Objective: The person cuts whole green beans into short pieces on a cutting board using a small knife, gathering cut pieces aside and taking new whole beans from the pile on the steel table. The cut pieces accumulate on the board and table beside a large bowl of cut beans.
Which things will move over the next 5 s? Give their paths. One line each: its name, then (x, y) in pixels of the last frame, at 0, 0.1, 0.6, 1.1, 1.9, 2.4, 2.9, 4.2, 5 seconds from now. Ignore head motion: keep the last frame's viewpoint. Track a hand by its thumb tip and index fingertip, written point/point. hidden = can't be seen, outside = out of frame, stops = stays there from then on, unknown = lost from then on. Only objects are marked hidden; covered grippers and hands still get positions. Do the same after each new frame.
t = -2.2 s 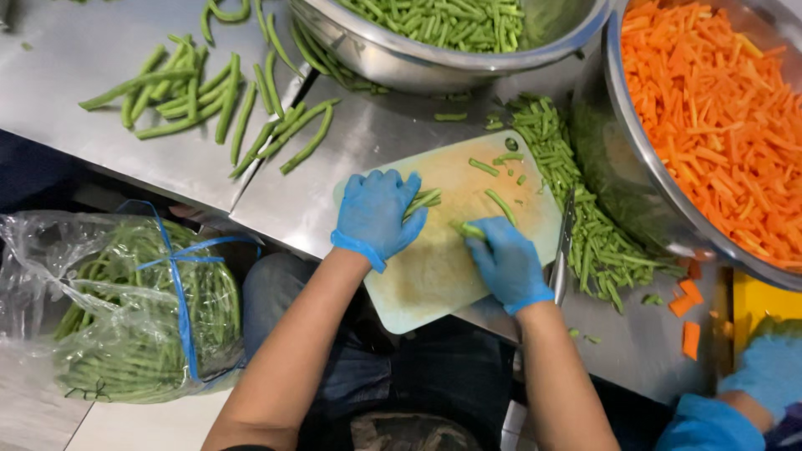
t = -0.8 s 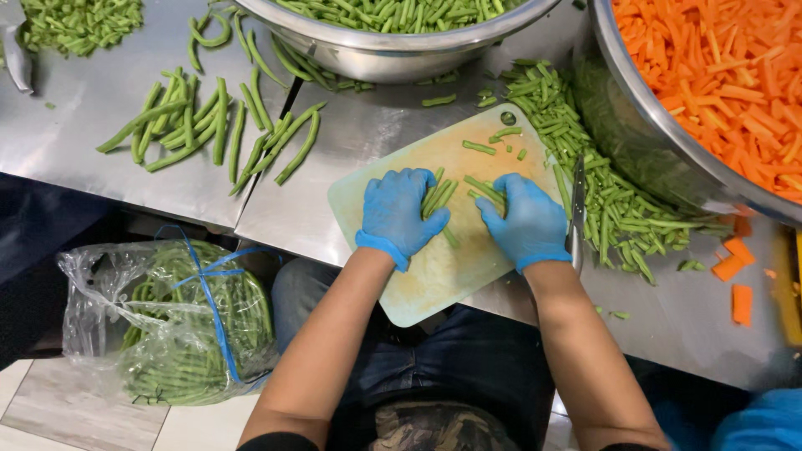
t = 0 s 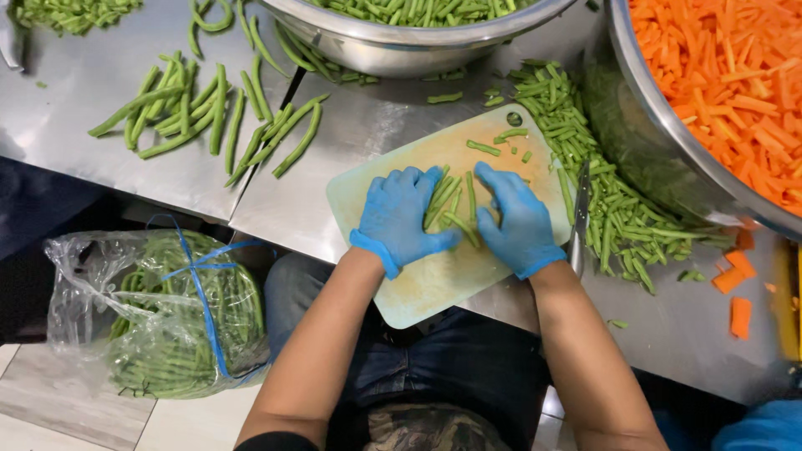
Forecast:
bunch of green beans: (445, 200) (450, 201) (449, 207) (446, 195) (438, 183) (443, 186) (435, 194) (433, 206) (438, 208)
handful of cut green bean pieces: hidden hidden hidden hidden (479, 188) (534, 91) hidden hidden hidden
left hand: (452, 237)/(438, 172) (451, 261)/(437, 167) (438, 224)/(442, 175) (448, 224)/(440, 176) (428, 204)/(427, 178) (430, 206)/(427, 179) (432, 212)/(425, 188) (433, 225)/(429, 197) (438, 229)/(432, 193)
right hand: (484, 209)/(482, 170) (483, 213)/(475, 166) (444, 234)/(464, 208) (456, 215)/(467, 209) (480, 183)/(488, 183) (544, 97)/(552, 77) (479, 209)/(468, 193) (489, 227)/(498, 229) (503, 187)/(498, 156)

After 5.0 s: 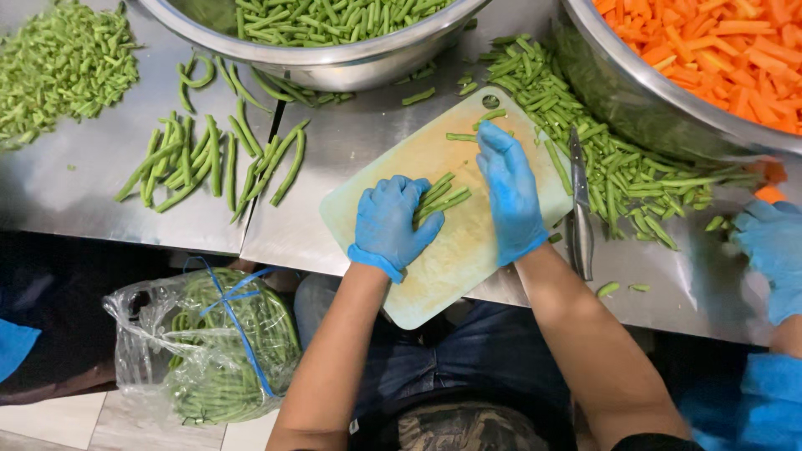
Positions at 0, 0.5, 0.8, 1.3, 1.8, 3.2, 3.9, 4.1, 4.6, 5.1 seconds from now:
small steel knife: (580, 204) (580, 204) (580, 204) (580, 204) (580, 204) (544, 193) (465, 233) (466, 237) (443, 215) (444, 205)
left hand: (439, 219)/(427, 185) (443, 222)/(430, 193) (403, 207)/(412, 175) (411, 211)/(418, 178) (427, 212)/(428, 182) (441, 230)/(425, 200) (447, 226)/(429, 212) (447, 226)/(431, 213) (446, 233)/(436, 221) (431, 214)/(416, 204)
right hand: (494, 164)/(485, 134) (479, 178)/(451, 146) (496, 167)/(463, 142) (486, 179)/(456, 148) (487, 185)/(456, 151) (535, 242)/(549, 225) (485, 257)/(499, 252) (485, 262)/(503, 260) (465, 246)/(481, 245) (463, 221)/(474, 224)

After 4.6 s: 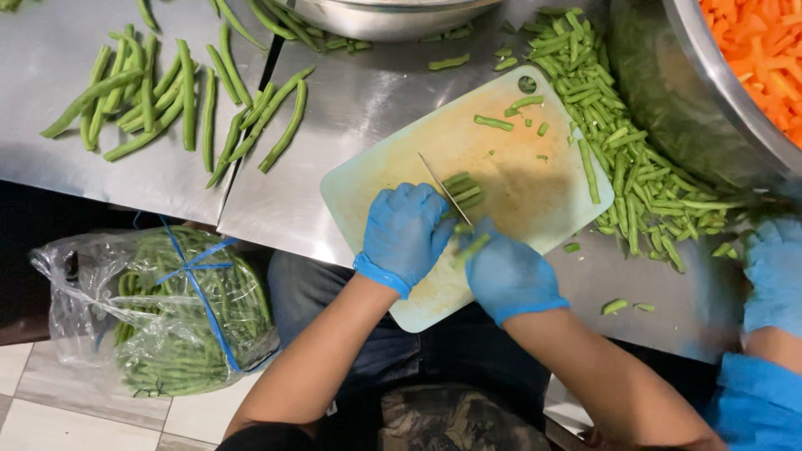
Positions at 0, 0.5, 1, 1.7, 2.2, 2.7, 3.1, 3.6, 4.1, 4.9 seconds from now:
small steel knife: (459, 210) (465, 202) (559, 182) (559, 182) (518, 123) (496, 120) (493, 119) (493, 118) (500, 127) (508, 142)
bunch of green beans: (148, 103) (148, 103) (148, 103) (148, 103) (148, 103) (148, 103) (136, 85) (132, 63) (293, 69) (461, 176)
left hand: (451, 225)/(443, 211) (438, 202)/(423, 189) (386, 283)/(382, 293) (435, 255)/(427, 259) (518, 288)/(489, 266) outside (257, 118)/(198, 99) (158, 81)/(122, 56) (302, 126)/(261, 72) (452, 219)/(430, 173)
right hand: (467, 239)/(482, 239) (471, 214)/(479, 216) (458, 209)/(443, 181) outside (536, 112)/(522, 102) (505, 143)/(499, 135) (496, 140)/(497, 136) (496, 138)/(499, 136) (493, 139)/(499, 137) (504, 173)/(495, 121)

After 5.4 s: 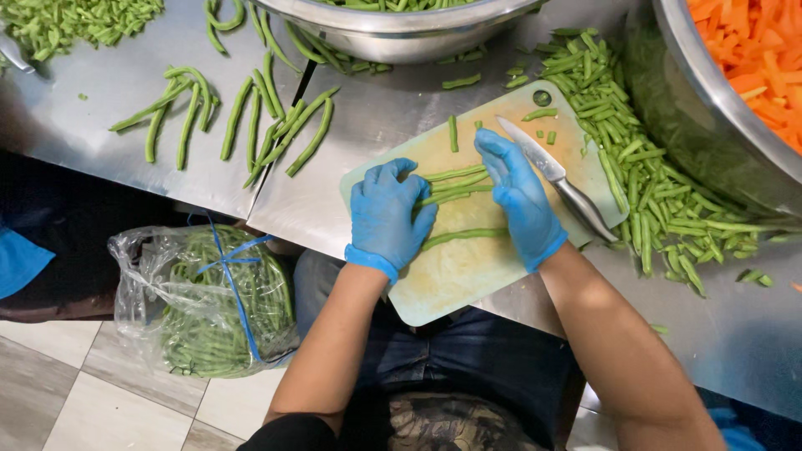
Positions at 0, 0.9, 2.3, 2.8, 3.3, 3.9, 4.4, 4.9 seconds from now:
small steel knife: (558, 178) (558, 178) (558, 178) (558, 178) (559, 173) (483, 232) (485, 235) (477, 227)
bunch of green beans: (451, 190) (461, 204) (460, 189) (431, 194) (452, 201) (456, 196) stops
left hand: (432, 211)/(423, 193) (471, 253)/(448, 196) (477, 208)/(470, 187) (486, 220)/(481, 172) (449, 228)/(423, 165) (455, 220)/(434, 190) (456, 222)/(436, 192) (460, 226)/(439, 199)
right hand: (493, 192)/(483, 138) (507, 164)/(497, 134) (514, 164)/(490, 134) (492, 176)/(475, 139) (560, 209)/(584, 177) (496, 259)/(501, 240) (492, 272)/(505, 261) (480, 261)/(500, 260)

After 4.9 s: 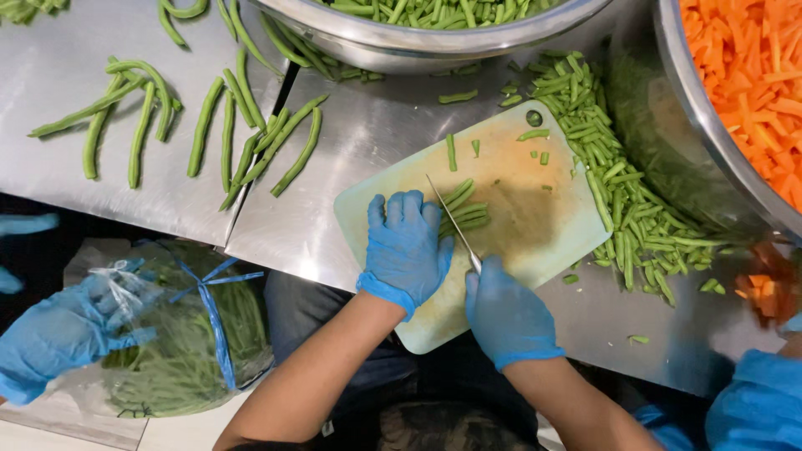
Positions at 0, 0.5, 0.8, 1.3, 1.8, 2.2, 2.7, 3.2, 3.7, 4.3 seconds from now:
small steel knife: (465, 242) (454, 221) (464, 237) (476, 236) (469, 241) (451, 256) (451, 261) (429, 248) (559, 205) (569, 200)
bunch of green beans: (457, 213) (451, 204) (448, 210) (435, 217) (439, 213) (438, 211) (441, 214) (436, 214) (446, 212) (435, 203)
left hand: (450, 242)/(430, 215) (446, 230)/(423, 201) (446, 238)/(418, 196) (426, 266)/(384, 205) (424, 245)/(394, 212) (424, 245)/(390, 209) (426, 256)/(395, 225) (420, 251)/(387, 225) (455, 254)/(407, 187) (436, 226)/(424, 212)
right hand: (469, 276)/(487, 274) (459, 256)/(475, 253) (470, 273)/(486, 271) (482, 273)/(496, 272) (477, 281)/(490, 277) (466, 285)/(479, 279) (467, 290)/(482, 286) (440, 279)/(457, 275) (558, 234)/(575, 233) (451, 199)/(447, 175)

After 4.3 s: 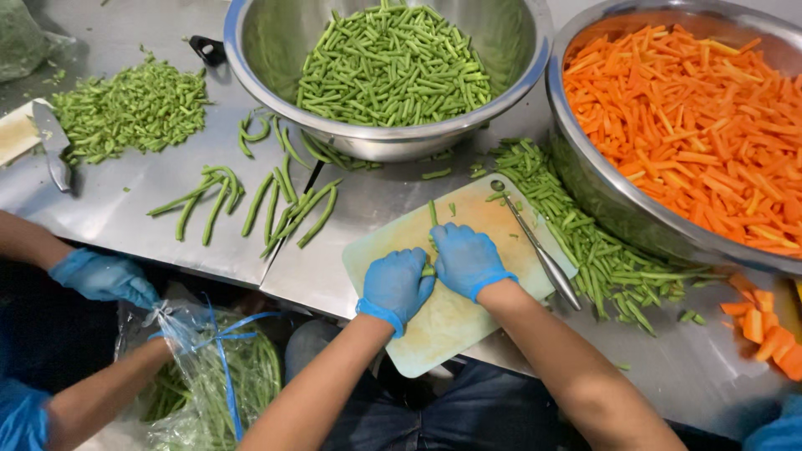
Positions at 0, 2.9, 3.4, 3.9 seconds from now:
small steel knife: (538, 248) (538, 248) (548, 272) (548, 288)
bunch of green beans: (305, 212) (308, 204) (326, 190) hidden
left hand: (432, 279)/(420, 268) (316, 222)/(259, 200) (315, 212)/(312, 196) unknown
right hand: (442, 257)/(438, 238) (521, 150)/(515, 140) (477, 233)/(493, 240) (481, 232)/(488, 240)

